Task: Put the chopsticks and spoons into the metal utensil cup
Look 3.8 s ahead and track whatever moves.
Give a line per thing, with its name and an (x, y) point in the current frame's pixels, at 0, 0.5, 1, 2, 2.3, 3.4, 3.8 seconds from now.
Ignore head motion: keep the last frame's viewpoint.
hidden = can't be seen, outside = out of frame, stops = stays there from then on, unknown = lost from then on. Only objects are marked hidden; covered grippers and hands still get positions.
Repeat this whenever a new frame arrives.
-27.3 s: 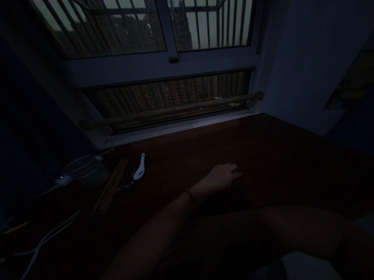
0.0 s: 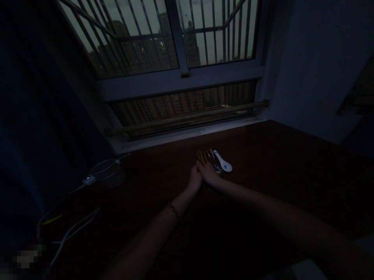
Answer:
bundle of wooden chopsticks: (203, 161) (202, 162) (201, 162) (201, 160) (201, 160) (204, 170) (204, 170)

